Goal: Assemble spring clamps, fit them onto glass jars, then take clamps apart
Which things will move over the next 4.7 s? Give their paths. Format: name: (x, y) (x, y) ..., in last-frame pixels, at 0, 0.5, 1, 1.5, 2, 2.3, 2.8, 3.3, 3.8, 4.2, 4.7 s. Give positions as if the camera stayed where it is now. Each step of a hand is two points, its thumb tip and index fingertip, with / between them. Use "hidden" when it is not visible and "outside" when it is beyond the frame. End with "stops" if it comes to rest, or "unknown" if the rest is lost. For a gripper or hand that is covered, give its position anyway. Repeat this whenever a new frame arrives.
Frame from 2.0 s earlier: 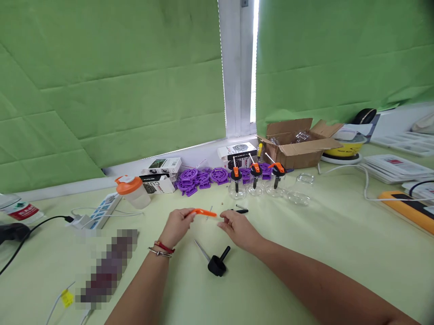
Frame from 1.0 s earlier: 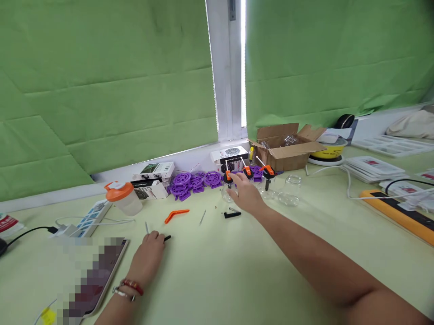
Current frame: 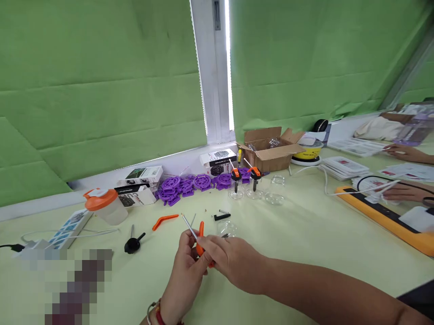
black pump cap with metal spout: (203, 255) (190, 257) (183, 252) (179, 249) (184, 251) (182, 250) (184, 248) (185, 249) (197, 250) (201, 241) (205, 244)
clear jar: (227, 234) (219, 258) (214, 247) (208, 242) (214, 248) (241, 234) (277, 205) (265, 192) stops
black plastic pump tube: hidden (217, 255) (212, 248) (206, 242) (212, 249) (202, 243) (205, 239) (209, 237) (213, 256) (219, 263) (223, 281)
orange plastic lever: (201, 237) (193, 239) (185, 234) (180, 229) (187, 232) (181, 229) (183, 227) (184, 231) (202, 235) (199, 230) (203, 239)
left hand: (213, 247)/(206, 236) (195, 251)/(194, 245) (183, 241)/(185, 254) (179, 240)/(182, 252) (187, 238)/(187, 251) (179, 234)/(181, 251) (181, 235)/(183, 249) (188, 236)/(188, 248) (201, 247)/(199, 237) (217, 264)/(193, 233) (230, 295)/(198, 233)

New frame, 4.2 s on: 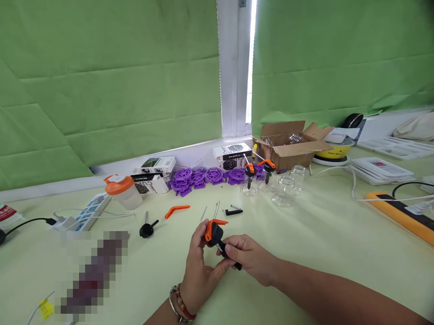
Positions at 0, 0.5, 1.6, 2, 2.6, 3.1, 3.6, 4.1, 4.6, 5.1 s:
black pump cap with metal spout: (214, 235) (218, 239) (205, 232) (205, 232) (204, 232) (204, 231) (201, 234) (202, 238) (197, 236) (196, 237)
black plastic pump tube: (231, 258) (235, 276) (216, 245) (218, 247) (215, 244) (216, 244) (214, 249) (215, 252) (216, 254) (216, 247)
orange plastic lever: (212, 224) (216, 233) hidden hidden hidden hidden hidden hidden (194, 228) hidden
left hand: (228, 259)/(206, 226) (241, 291)/(211, 226) (219, 249)/(207, 222) (218, 250)/(207, 225) (219, 251)/(206, 225) (220, 250)/(206, 224) (221, 254)/(201, 223) (221, 260)/(201, 225) (223, 261)/(201, 227) (206, 248)/(199, 228)
right hand: (224, 246)/(219, 258) (226, 248)/(225, 271) (222, 252)/(214, 239) (221, 257)/(214, 238) (222, 255)/(214, 239) (222, 257)/(215, 241) (230, 253)/(219, 244) (227, 246)/(223, 233) (229, 246)/(219, 235) (222, 236)/(219, 232)

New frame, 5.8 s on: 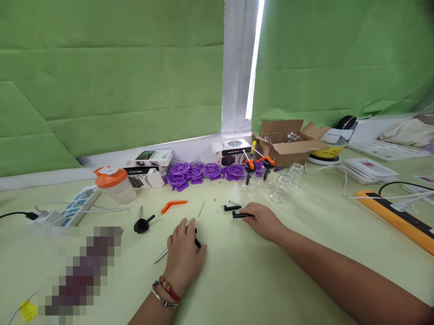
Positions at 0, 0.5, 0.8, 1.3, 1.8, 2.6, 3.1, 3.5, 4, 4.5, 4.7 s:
orange plastic lever: hidden (192, 225) (181, 242) stops
left hand: (200, 243)/(195, 222) (206, 242)/(200, 220) (220, 244)/(224, 226) (221, 229)/(227, 230) (226, 223)/(230, 224) (227, 222)/(228, 224) (226, 221)/(228, 224) (220, 225)/(223, 222) (216, 224)/(218, 227) (224, 224)/(227, 224) (224, 223)/(226, 223)
right hand: (246, 216)/(239, 214) (244, 209)/(236, 212) (248, 213)/(240, 213) (249, 213)/(242, 210) (235, 221)/(230, 221) (234, 218)/(230, 217) (237, 219)/(235, 220) (238, 220)/(235, 219) (234, 224)/(230, 223) (230, 216)/(225, 219) (231, 217)/(227, 219)

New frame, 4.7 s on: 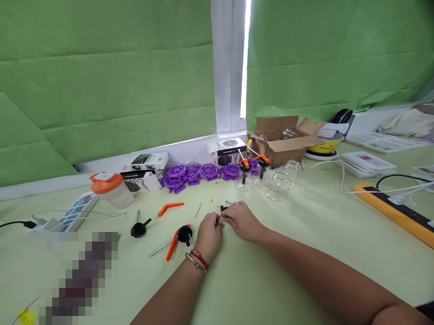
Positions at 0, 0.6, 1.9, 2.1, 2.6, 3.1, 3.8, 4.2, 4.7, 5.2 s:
black pump cap with metal spout: (185, 234) (185, 234) (185, 234) (185, 234) (185, 234) (199, 236) (204, 241) (203, 243) (207, 243) (208, 242)
small metal spring: (222, 220) (236, 197) (232, 203) stops
orange plastic lever: (174, 244) (174, 244) (174, 244) (174, 244) (187, 227) (193, 262) (198, 258) (196, 259) (200, 261) (201, 259)
thin metal pin: hidden hidden hidden hidden hidden hidden hidden (193, 227) (188, 216) (198, 208)
left hand: (220, 224)/(222, 224) (215, 227)/(218, 226) (228, 202)/(229, 203) (221, 199)/(221, 200) (187, 239)/(190, 228) (207, 243)/(200, 234) (205, 229)/(205, 235) (204, 231)/(204, 224) (183, 214)/(185, 217) (195, 214)/(196, 218)
right hand: (227, 218)/(223, 220) (242, 200)/(239, 198) (238, 216)/(237, 213) (238, 216)/(234, 214) (229, 222)/(227, 220) (207, 238)/(214, 242) (210, 240)/(217, 241) (206, 250)/(205, 236) (208, 248)/(210, 240) (210, 247)/(211, 238)

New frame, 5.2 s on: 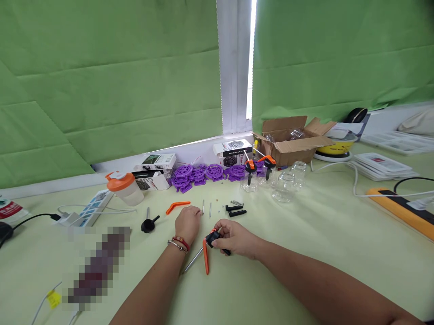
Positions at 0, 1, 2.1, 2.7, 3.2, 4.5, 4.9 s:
black pump cap with metal spout: (212, 239) (225, 212) (219, 220) (222, 215) (226, 224) stops
orange plastic lever: (205, 255) (183, 236) (183, 209) (178, 213) stops
left hand: (201, 212)/(202, 217) (190, 224)/(190, 225) (174, 222)/(179, 221) (194, 234)/(195, 233) (190, 229)/(191, 242) (195, 219)/(193, 234) (193, 218)/(191, 235)
right hand: (214, 244)/(216, 235) (226, 217)/(228, 209) (223, 225)/(224, 216) (227, 221)/(225, 210) (226, 222)/(225, 222) (224, 231)/(223, 220) (225, 233)/(223, 221)

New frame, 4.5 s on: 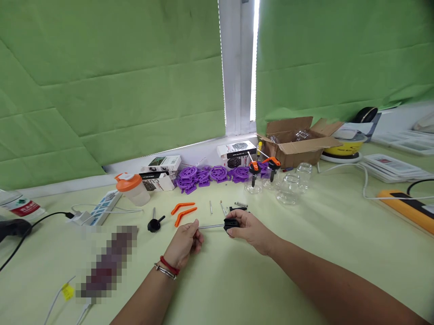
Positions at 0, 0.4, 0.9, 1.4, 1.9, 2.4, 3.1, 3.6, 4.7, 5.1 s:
black pump cap with metal spout: (231, 225) (231, 227) (242, 209) (241, 211) (239, 211) (240, 210) (240, 211) hidden (255, 202) (248, 203)
left hand: (200, 219)/(198, 233) (198, 218)/(196, 234) (200, 225)/(196, 231) (212, 213)/(210, 211) (222, 207)/(222, 207) (223, 202)/(227, 200) (229, 203)/(231, 205) (230, 205)/(234, 205) (216, 205)/(219, 207) (222, 200)/(221, 206)
right hand: (228, 230)/(227, 221) (229, 233)/(227, 221) (239, 211)/(240, 206) (237, 213)/(237, 207) (235, 215)/(234, 208) stops

